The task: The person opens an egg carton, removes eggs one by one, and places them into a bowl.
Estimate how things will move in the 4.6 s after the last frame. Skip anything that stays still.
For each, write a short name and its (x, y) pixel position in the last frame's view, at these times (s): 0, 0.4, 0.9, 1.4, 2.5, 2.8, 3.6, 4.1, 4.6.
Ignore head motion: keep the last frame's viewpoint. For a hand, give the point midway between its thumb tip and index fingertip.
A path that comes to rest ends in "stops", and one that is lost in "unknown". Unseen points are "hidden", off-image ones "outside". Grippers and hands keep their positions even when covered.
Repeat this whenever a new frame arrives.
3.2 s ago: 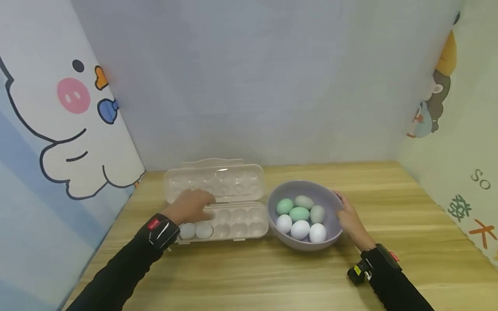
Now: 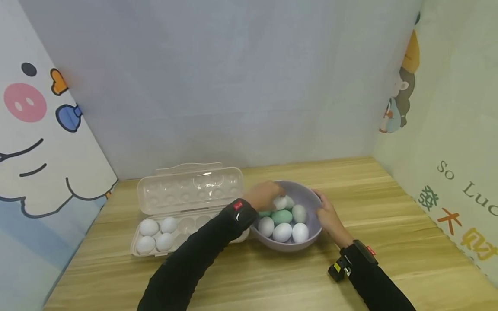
white egg: (168, 225) (168, 225) (168, 225) (168, 225) (169, 224) (169, 223) (168, 223) (183, 209) (234, 196)
left hand: (275, 200) (277, 201) (277, 207) (276, 207) (186, 213) (172, 218) (172, 218) (186, 207) (233, 196)

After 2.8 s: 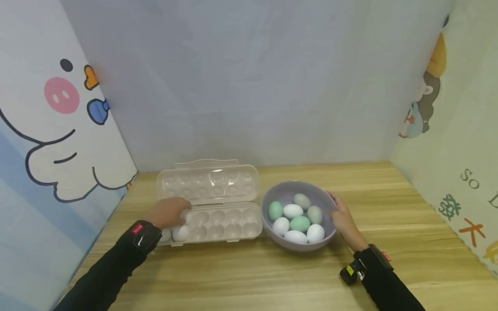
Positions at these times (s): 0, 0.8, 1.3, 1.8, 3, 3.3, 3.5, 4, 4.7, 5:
white egg: (186, 216) (185, 215) (199, 203) (249, 194) (290, 198) (289, 198) (289, 198) stops
left hand: (189, 211) (189, 211) (202, 201) (248, 193) (285, 196) (286, 196) (286, 196) (279, 193) (195, 195) (182, 221)

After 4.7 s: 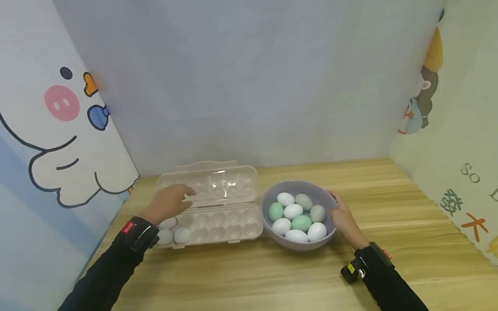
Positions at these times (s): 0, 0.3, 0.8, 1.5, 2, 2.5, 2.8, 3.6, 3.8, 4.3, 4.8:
white egg: (182, 235) (182, 235) (182, 234) (181, 213) (206, 193) (272, 193) (287, 200) (284, 209) stops
white egg: (164, 237) (164, 237) (164, 237) (164, 237) (164, 237) (164, 237) (164, 237) (164, 237) (164, 237) (161, 225) (160, 218)
left hand: (195, 197) (183, 223) (184, 232) (184, 210) (209, 195) (270, 191) (281, 199) (274, 193) (253, 186) (185, 199) (163, 217)

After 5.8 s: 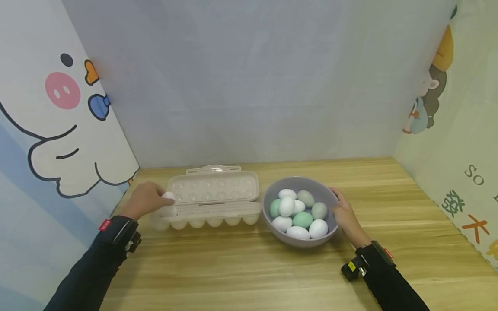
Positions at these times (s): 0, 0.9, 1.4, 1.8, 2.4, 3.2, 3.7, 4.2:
white egg: (167, 198) (266, 176) (307, 189) (314, 200) (314, 203) (310, 203) stops
white egg: (170, 211) (170, 211) (170, 211) (170, 211) (170, 211) (170, 211) (170, 209) (169, 201)
left hand: (172, 200) (265, 181) (304, 191) (309, 200) (308, 202) (182, 190) (171, 209) (172, 202)

